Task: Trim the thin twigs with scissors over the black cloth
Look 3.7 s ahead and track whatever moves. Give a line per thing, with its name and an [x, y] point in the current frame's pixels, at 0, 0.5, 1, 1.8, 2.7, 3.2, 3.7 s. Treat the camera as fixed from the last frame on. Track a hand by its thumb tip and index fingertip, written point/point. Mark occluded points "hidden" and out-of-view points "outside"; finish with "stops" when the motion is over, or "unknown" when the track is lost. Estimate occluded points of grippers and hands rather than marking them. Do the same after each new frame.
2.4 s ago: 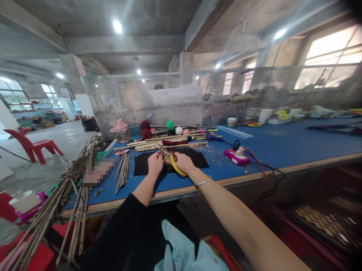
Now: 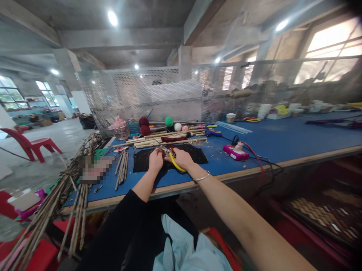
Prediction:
right hand: [165, 159]/[172, 154] [165, 159]/[173, 154] [165, 158]/[173, 155] [165, 159]/[174, 155] [166, 158]/[174, 154] [165, 159]/[174, 156] [167, 159]/[175, 161]

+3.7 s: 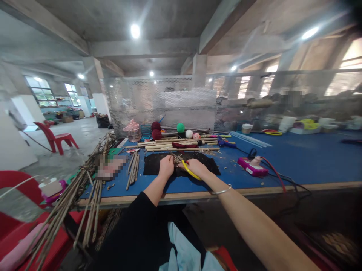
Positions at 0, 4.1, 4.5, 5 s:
yellow-handled scissors: [185, 166] [205, 170] [216, 165] [228, 166]
bundle of long dry twigs: [79, 179] [124, 144] [164, 139] [182, 139]
left hand: [172, 157]/[175, 162] [125, 135]/[126, 136] [171, 134]/[167, 136] [185, 135]/[185, 138]
right hand: [178, 166]/[185, 168] [197, 165]/[201, 169] [221, 168]/[221, 166] [188, 152]/[187, 148]

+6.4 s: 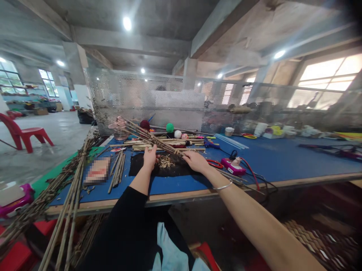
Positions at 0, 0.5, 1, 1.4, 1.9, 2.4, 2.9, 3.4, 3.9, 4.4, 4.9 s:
left hand: [157, 147]/[152, 145] [158, 149]/[158, 153] [158, 154]/[155, 153] [158, 148]/[155, 146] [162, 153]/[161, 155] [160, 151]/[161, 153] [152, 147]/[151, 149] [159, 150]/[153, 147] [160, 153]/[159, 154] [152, 148]/[151, 150] [149, 145]/[152, 147]
right hand: [184, 157]/[181, 156] [186, 159]/[186, 157] [188, 158]/[189, 158] [186, 160]/[186, 158] [186, 161]/[186, 159] [188, 158]/[189, 157] [187, 161]/[187, 158] [186, 160]/[187, 158] [188, 160]/[188, 157] [190, 162]/[190, 154] [188, 159]/[192, 155]

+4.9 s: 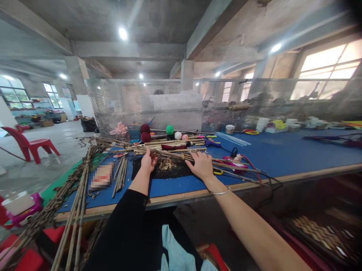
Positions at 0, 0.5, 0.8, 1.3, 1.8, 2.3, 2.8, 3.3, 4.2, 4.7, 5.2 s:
left hand: [149, 149]/[152, 151] [154, 152]/[154, 152] [157, 151]/[155, 151] [158, 153]/[157, 155] [153, 151]/[153, 151] [152, 155]/[154, 153] [158, 153]/[158, 152] [159, 154]/[158, 156] [157, 153]/[154, 153] [159, 151]/[159, 154] [163, 155]/[162, 158]

